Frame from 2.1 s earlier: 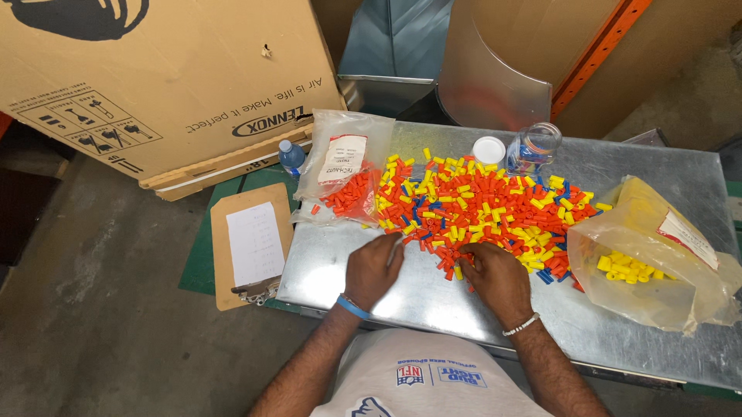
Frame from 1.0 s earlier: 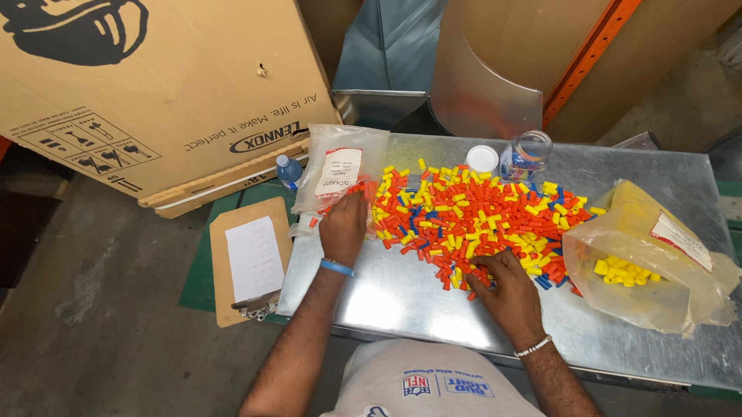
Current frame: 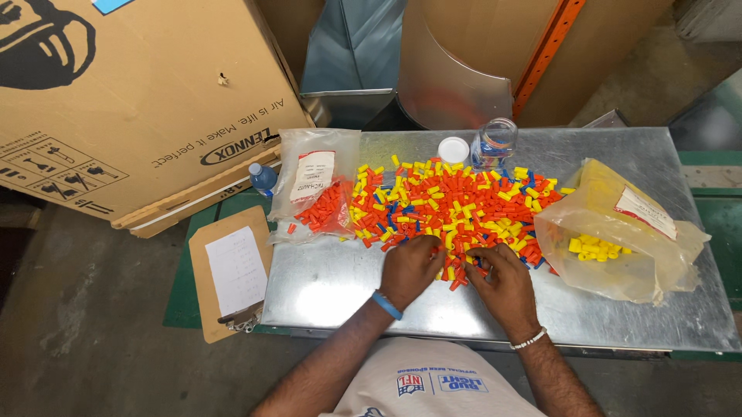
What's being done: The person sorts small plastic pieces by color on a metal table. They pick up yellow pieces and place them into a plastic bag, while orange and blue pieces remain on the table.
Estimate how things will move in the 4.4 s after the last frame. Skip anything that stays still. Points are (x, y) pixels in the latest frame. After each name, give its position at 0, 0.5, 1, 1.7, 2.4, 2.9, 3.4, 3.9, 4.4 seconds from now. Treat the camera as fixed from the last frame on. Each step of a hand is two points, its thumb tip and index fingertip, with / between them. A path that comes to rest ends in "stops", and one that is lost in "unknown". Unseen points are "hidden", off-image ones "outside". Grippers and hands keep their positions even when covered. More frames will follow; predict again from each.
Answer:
left hand: (443, 251)/(441, 244) (338, 207)/(337, 190) (423, 277)/(424, 267) (340, 212)/(337, 205) (421, 273)/(425, 264) (402, 258)/(401, 248) (357, 217)/(353, 209) (427, 277)/(420, 280) (340, 204)/(333, 194)

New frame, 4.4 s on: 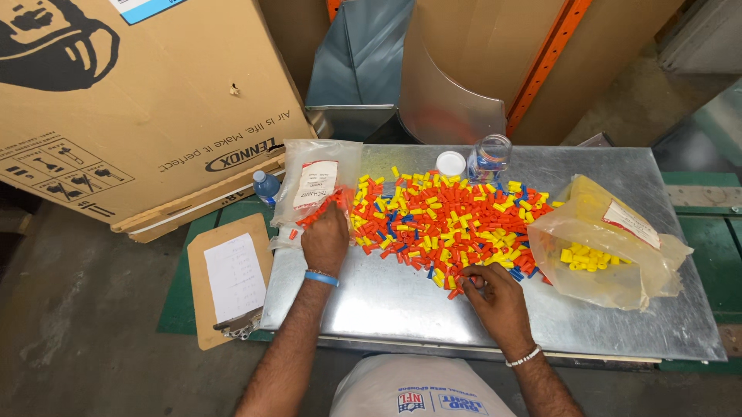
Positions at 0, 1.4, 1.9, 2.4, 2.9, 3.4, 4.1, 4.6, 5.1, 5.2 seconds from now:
left hand: (339, 212)/(332, 202) (356, 236)/(355, 229) (354, 228)/(351, 218) (400, 231)/(398, 217) (413, 242)/(412, 213) (399, 247)/(401, 222) (408, 244)/(409, 236) (418, 244)/(411, 237) (344, 218)/(339, 214) (329, 214)/(324, 207)
right hand: (460, 282)/(463, 273) (459, 267)/(459, 255) (457, 250)/(457, 241) (469, 242)/(471, 235) (478, 243)/(479, 230) (472, 244)/(475, 228) (467, 242)/(470, 226) (465, 239)/(467, 225) (463, 244)/(464, 230) (461, 245)/(461, 231)

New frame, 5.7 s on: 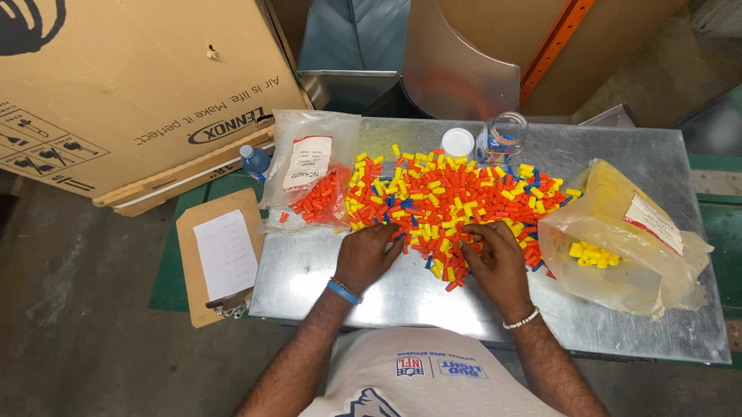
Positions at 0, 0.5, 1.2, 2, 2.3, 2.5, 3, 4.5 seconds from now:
left hand: (403, 240)/(400, 229) (401, 234)/(399, 225) (319, 204)/(316, 196) (386, 216)/(381, 210) (360, 202)/(354, 199) (325, 195)/(321, 189) (372, 239)/(380, 229) (358, 246)/(363, 240)

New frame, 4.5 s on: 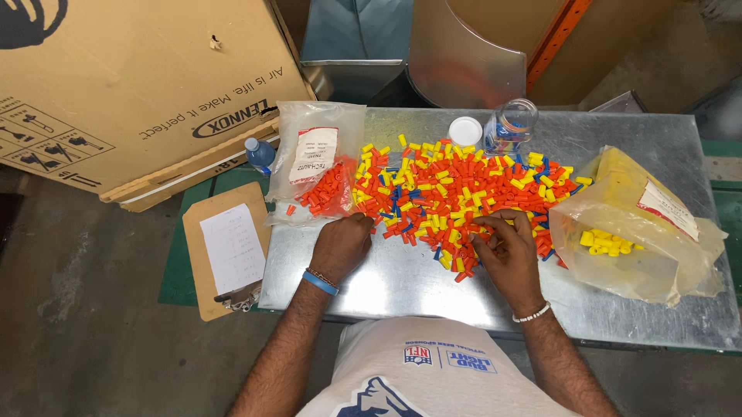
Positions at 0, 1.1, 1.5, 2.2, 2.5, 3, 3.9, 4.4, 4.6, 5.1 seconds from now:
left hand: (363, 237)/(369, 231) (406, 235)/(405, 227) (404, 233)/(402, 227) (388, 234)/(387, 227) (389, 242)/(384, 239) (338, 190)/(337, 179) (376, 217)/(374, 207) (392, 237)/(397, 227) (398, 242)/(409, 235) (354, 204)/(350, 195)
right hand: (476, 234)/(477, 219) (471, 238)/(474, 224) (472, 238)/(474, 225) (470, 240)/(472, 225) (473, 241)/(475, 227) (470, 241)/(472, 228) (470, 244)/(471, 232) (470, 253)/(471, 240) (469, 255)/(470, 242) (475, 258)/(476, 245)

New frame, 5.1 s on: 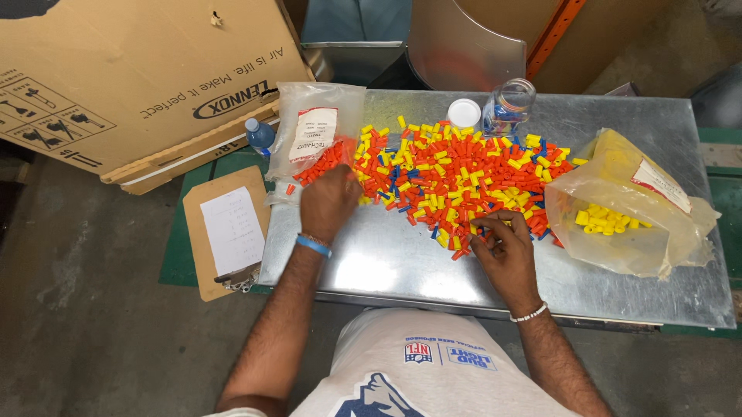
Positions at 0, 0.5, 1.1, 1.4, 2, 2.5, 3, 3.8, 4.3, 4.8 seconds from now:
small orange plastic wire connector: (412, 220) (412, 220) (396, 208) hidden hidden hidden hidden hidden hidden hidden
left hand: (354, 183)/(351, 175) (404, 218)/(411, 211) (395, 218)/(393, 208) (331, 164)/(329, 154) (421, 229)/(427, 215) (407, 208)/(406, 197) (370, 190)/(371, 173) (375, 183)/(369, 175) (402, 213)/(403, 199) (426, 232)/(431, 221)

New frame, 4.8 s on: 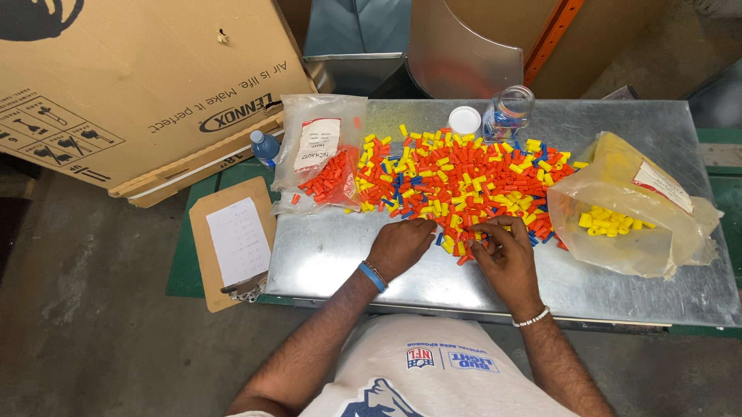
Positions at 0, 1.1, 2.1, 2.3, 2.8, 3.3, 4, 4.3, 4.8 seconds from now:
small blue plastic wire connector: (439, 239) (439, 239) (439, 239) (439, 239) (406, 227) (420, 235) hidden hidden hidden
left hand: (430, 237)/(434, 226) (379, 209)/(378, 202) (354, 186)/(353, 176) (332, 183)/(331, 164) (413, 241)/(410, 238) (412, 239)/(407, 242) (516, 103)/(510, 94) (480, 172)/(474, 171) (423, 246)/(419, 248)
right hand: (473, 241)/(475, 229) (473, 240)/(474, 227) (464, 260)/(460, 242) (459, 258)/(457, 243) (467, 253)/(466, 239) (456, 256)/(456, 243) (485, 257)/(487, 247) (472, 259)/(478, 249) (458, 253)/(467, 246)

